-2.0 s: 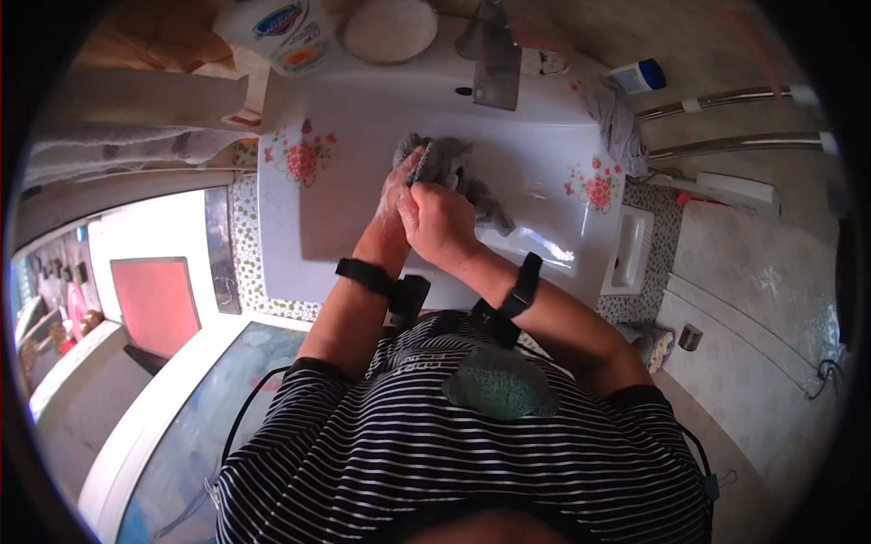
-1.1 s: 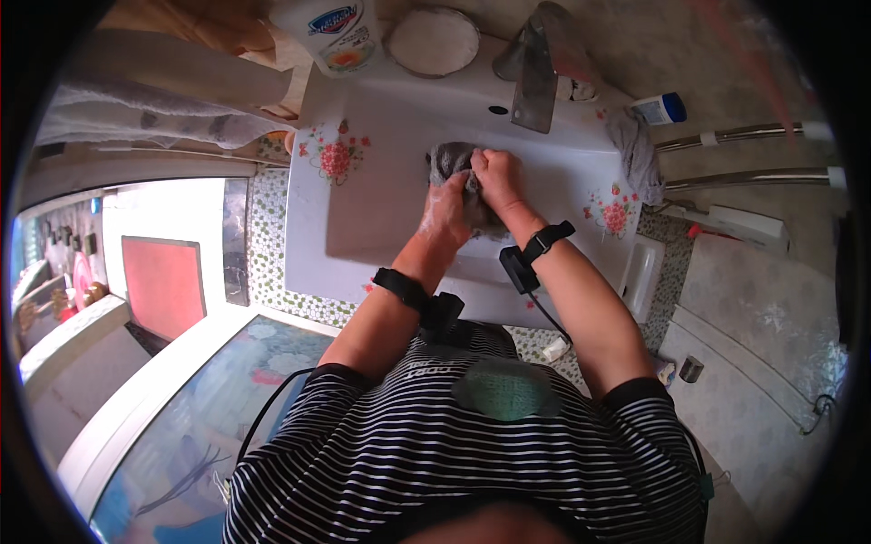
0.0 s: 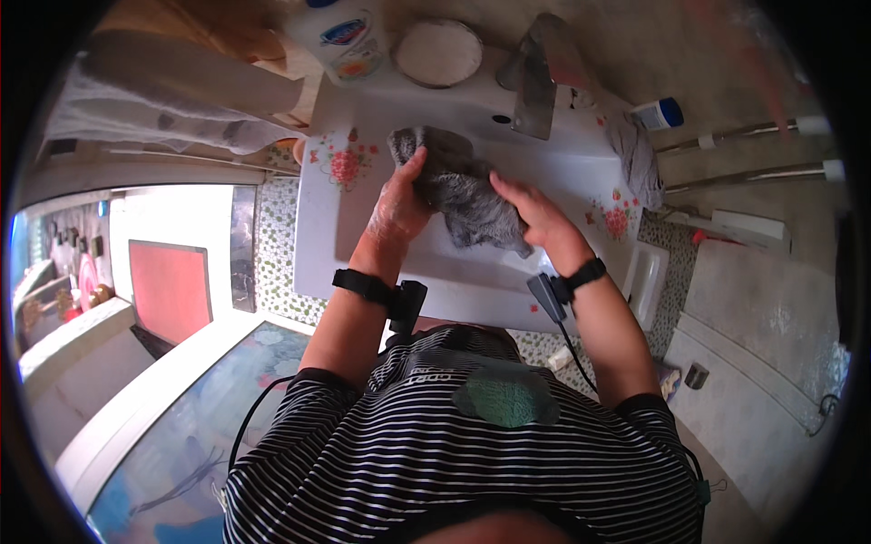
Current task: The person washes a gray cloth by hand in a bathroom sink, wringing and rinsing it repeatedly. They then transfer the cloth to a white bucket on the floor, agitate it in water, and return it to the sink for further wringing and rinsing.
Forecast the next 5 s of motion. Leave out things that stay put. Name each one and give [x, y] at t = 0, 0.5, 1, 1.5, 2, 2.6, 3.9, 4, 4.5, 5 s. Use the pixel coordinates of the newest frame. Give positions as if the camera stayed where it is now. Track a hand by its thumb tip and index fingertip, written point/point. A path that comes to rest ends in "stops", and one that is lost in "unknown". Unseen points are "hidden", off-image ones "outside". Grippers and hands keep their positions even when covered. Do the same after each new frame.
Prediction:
gray cloth: [457, 188] [454, 185] [443, 172] [447, 175] [451, 185] [455, 173] [450, 165] [456, 167] [461, 175] [474, 178]
left hand: [422, 152]/[447, 148] [403, 159]/[434, 146] [450, 174]/[475, 171] [465, 186]/[476, 190] [458, 200]/[465, 187] [468, 182]/[481, 181] [471, 173]/[493, 182] [472, 179]/[490, 180] [477, 194]/[482, 188] [453, 176]/[447, 143]
right hand: [493, 176]/[474, 186] [506, 194]/[497, 178] [439, 208]/[456, 193] [459, 182]/[471, 179] [467, 172]/[479, 174] [461, 206]/[475, 192] [461, 206]/[473, 204] [477, 176]/[487, 185] [485, 166]/[490, 177] [522, 143]/[509, 134]

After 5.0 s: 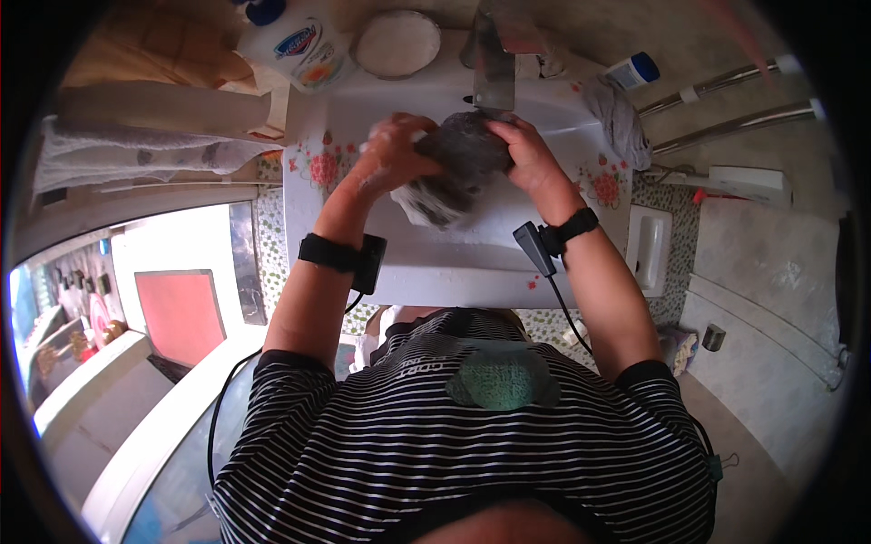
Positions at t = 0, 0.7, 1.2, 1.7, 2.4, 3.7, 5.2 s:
gray cloth: [455, 163] [441, 179] [453, 171] [438, 183] [495, 177] [501, 189] [453, 158]
left hand: [433, 163]/[424, 131] [458, 191]/[454, 177] [414, 157]/[445, 165] [459, 188]/[462, 181] [471, 191]/[484, 160] [400, 163]/[395, 169] [452, 163]/[464, 159]
right hand: [498, 121]/[485, 115] [434, 160]/[443, 170] [463, 168]/[462, 151] [441, 165]/[454, 172] [511, 135]/[498, 121] [542, 134]/[545, 129] [451, 172]/[461, 164]

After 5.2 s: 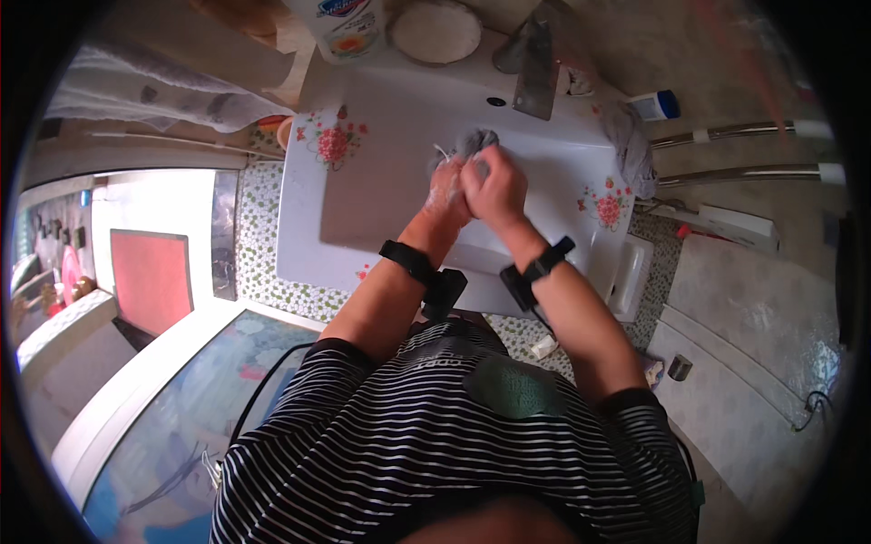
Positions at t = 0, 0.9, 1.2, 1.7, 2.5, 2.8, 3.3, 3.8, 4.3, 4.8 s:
gray cloth: [467, 155] [476, 165] [465, 163] [468, 179] [443, 186] [473, 179] [495, 172] [469, 173] [472, 156] [415, 165]
left hand: [463, 160]/[475, 158] [439, 154]/[458, 157] [457, 164]/[474, 160] [463, 167]/[474, 169] [435, 161]/[450, 161] [470, 158]/[473, 156] [470, 173]/[481, 200] [462, 161]/[481, 159] [467, 141]/[469, 127] [411, 166]/[402, 137]
right hand: [464, 168]/[474, 163] [500, 143]/[507, 145] [464, 176]/[472, 178] [481, 142]/[489, 151] [456, 154]/[460, 162] [480, 137]/[487, 145] [545, 175]/[532, 175] [491, 152]/[495, 166] [499, 140]/[493, 154] [561, 116]/[582, 98]

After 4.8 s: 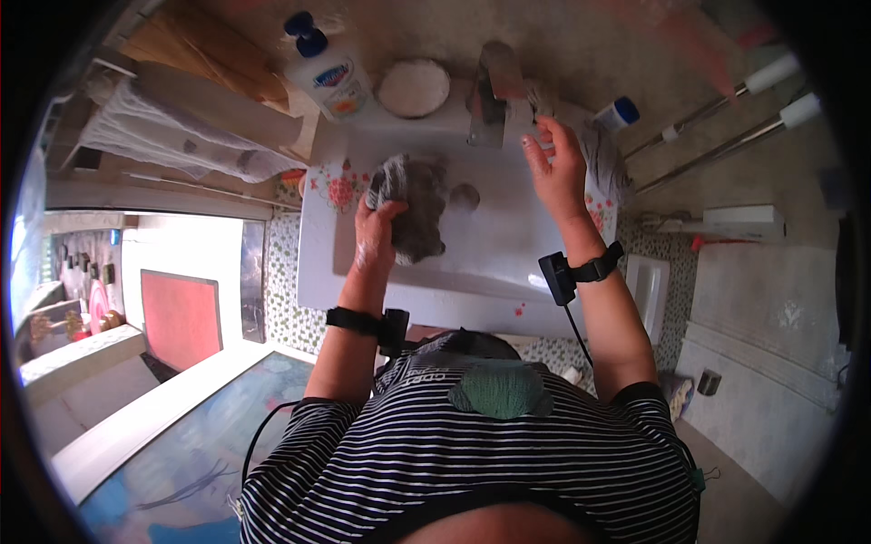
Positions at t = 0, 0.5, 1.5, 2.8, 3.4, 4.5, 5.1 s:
gray cloth: [410, 204] [409, 211] [426, 220] [431, 215] [434, 216] stops
left hand: [405, 204]/[397, 181] [399, 205]/[397, 184] [422, 217]/[418, 200] [426, 212]/[419, 196] [428, 213]/[423, 197] [438, 212]/[432, 196] [440, 210]/[433, 194]
right hand: [524, 143]/[541, 123] [503, 95]/[505, 70] [482, 81]/[493, 61] [488, 87]/[505, 58] [495, 70]/[512, 62] [498, 64]/[509, 59] [499, 64]/[510, 61]

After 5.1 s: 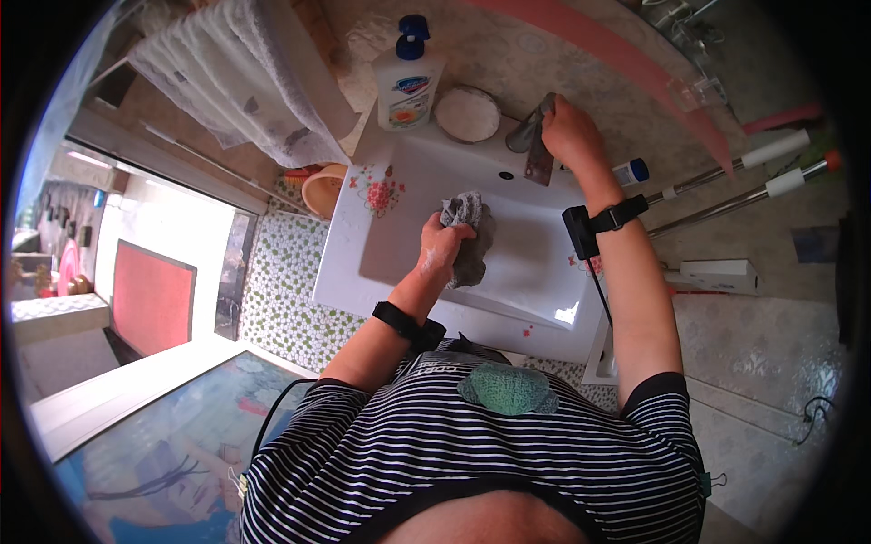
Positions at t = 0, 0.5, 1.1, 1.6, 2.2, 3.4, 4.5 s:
left hand: [470, 230]/[462, 215] [473, 227]/[465, 212] [471, 236]/[470, 217] [475, 240]/[474, 230] [486, 238]/[485, 228] [481, 233]/[474, 218] [486, 234]/[482, 217]
right hand: [549, 113]/[555, 111] [549, 118]/[559, 109] [552, 117]/[559, 95] [555, 117]/[557, 99] [550, 114]/[556, 100] [578, 137]/[562, 113] [547, 118]/[548, 108]

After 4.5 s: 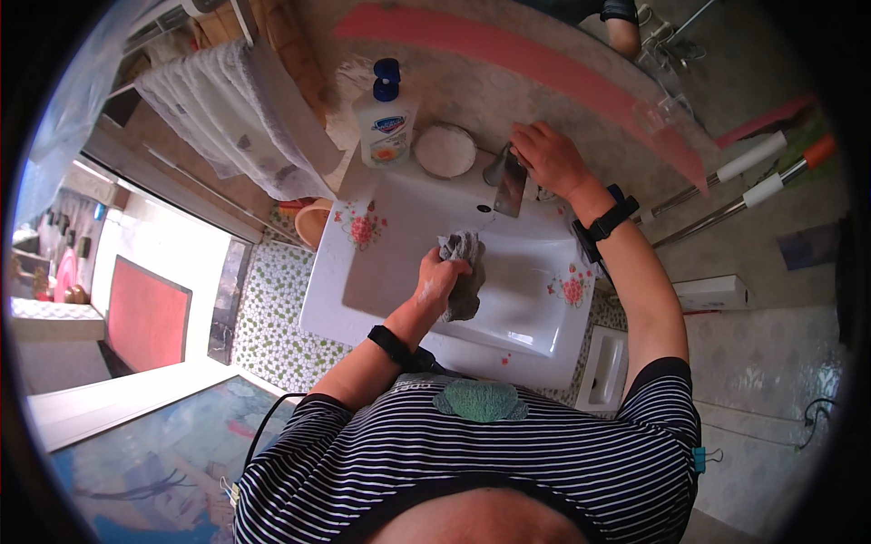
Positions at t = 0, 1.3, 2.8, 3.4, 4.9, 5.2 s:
left hand: [465, 266]/[462, 250] [463, 269]/[456, 254] [458, 266]/[455, 250] [459, 268]/[453, 252] [457, 260]/[455, 245] [457, 255]/[449, 236]
right hand: [520, 152]/[521, 142] [513, 151]/[517, 146] [501, 149]/[514, 146] [512, 153]/[515, 151] [486, 251]/[480, 259] [491, 239]/[487, 243]

